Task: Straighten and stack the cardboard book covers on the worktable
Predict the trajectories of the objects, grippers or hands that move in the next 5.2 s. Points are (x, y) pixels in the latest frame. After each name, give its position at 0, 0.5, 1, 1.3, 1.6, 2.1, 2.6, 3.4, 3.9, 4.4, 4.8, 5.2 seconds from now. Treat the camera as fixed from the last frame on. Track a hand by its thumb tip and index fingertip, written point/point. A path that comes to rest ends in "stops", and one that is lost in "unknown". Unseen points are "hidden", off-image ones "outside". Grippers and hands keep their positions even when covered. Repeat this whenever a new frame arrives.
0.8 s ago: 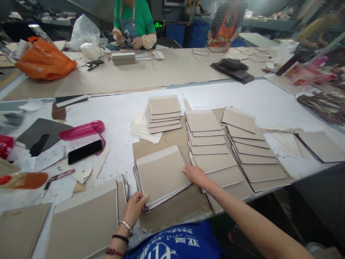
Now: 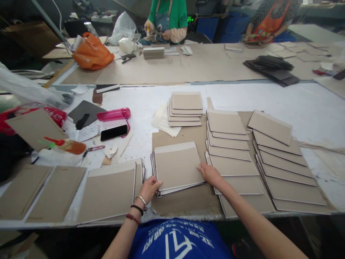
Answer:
left hand: (162, 181)/(157, 185) (163, 182)/(157, 185) (164, 182)/(157, 186) (164, 182)/(157, 185) (162, 182)/(157, 185) (156, 186)/(171, 175) (168, 183)/(172, 176) (166, 182)/(173, 175) (158, 181)/(171, 174) (177, 185)/(174, 167) (177, 184)/(174, 167) (176, 176)/(175, 166)
right hand: (199, 167)/(200, 169) (199, 167)/(200, 169) (199, 167)/(200, 169) (199, 167)/(200, 168) (199, 167)/(200, 168) (199, 168)/(199, 168) (199, 167)/(200, 170) (198, 168)/(200, 170) (198, 167)/(200, 169) (199, 167)/(200, 169) (200, 163)/(203, 166) (183, 167)/(184, 154)

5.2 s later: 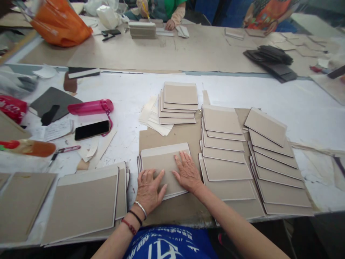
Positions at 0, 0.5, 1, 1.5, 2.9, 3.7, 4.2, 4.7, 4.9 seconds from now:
tan cardboard cover with pale border: (167, 171) (171, 172) (169, 169) (169, 171) (180, 90) stops
tan cardboard cover board: (23, 206) (23, 206) (23, 206) (23, 206) (23, 206) (9, 209) outside outside outside
left hand: (166, 184)/(165, 172) (173, 176)/(170, 160) (149, 180)/(144, 172) (149, 178)/(146, 172) unknown
right hand: (175, 172)/(176, 156) (175, 170)/(176, 156) (190, 161)/(192, 154) (195, 159)/(193, 153) unknown

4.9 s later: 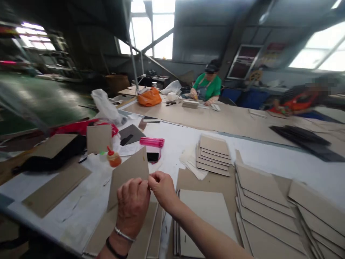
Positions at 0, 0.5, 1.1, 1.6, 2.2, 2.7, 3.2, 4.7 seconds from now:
tan cardboard cover board: (129, 175) (215, 169) (210, 202) (206, 223) stops
left hand: (148, 186)/(147, 186) (216, 180)/(216, 181) (197, 207)/(188, 210) (192, 247)/outside (188, 250)/outside (188, 251)/outside stops
right hand: (150, 179)/(149, 185) (226, 197)/(216, 204) (238, 223)/(237, 228) (233, 223)/(233, 224) (234, 238)/(230, 226) stops

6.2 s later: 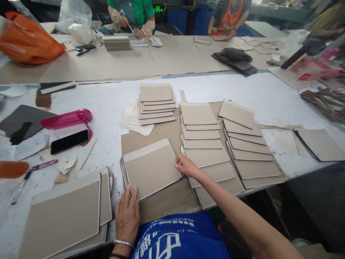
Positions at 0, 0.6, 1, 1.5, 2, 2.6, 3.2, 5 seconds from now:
tan cardboard cover board: (152, 170) (153, 170) (154, 169) (152, 171) (150, 170) (150, 171) (149, 172) (128, 160)
left hand: (136, 201)/(136, 187) (135, 201)/(137, 187) (135, 201)/(139, 188) (135, 201)/(139, 188) (145, 183)/(142, 179) (137, 177)/(126, 171) (128, 181)/(124, 174) unknown
right hand: (177, 167)/(176, 163) (177, 165)/(176, 162) (177, 165)/(176, 162) (167, 159)/(168, 152) (153, 167)/(153, 152) (167, 154)/(171, 147) (154, 166)/(158, 151) (149, 144)/(147, 147)

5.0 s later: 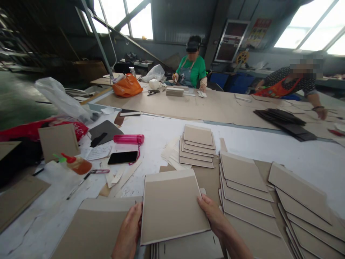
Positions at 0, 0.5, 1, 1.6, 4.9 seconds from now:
tan cardboard cover board: (172, 206) (163, 166) (158, 146) stops
tan cardboard cover board: (19, 201) (19, 201) (19, 201) (19, 201) outside

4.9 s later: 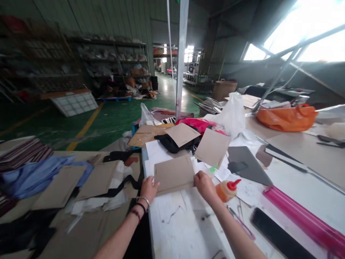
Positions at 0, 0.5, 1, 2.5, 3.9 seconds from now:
tan cardboard cover board: (174, 174) (199, 215) hidden hidden hidden
left hand: (154, 184)/(153, 179) (200, 255)/(202, 249) unknown
right hand: (195, 176)/(194, 179) (229, 228)/(233, 236) unknown

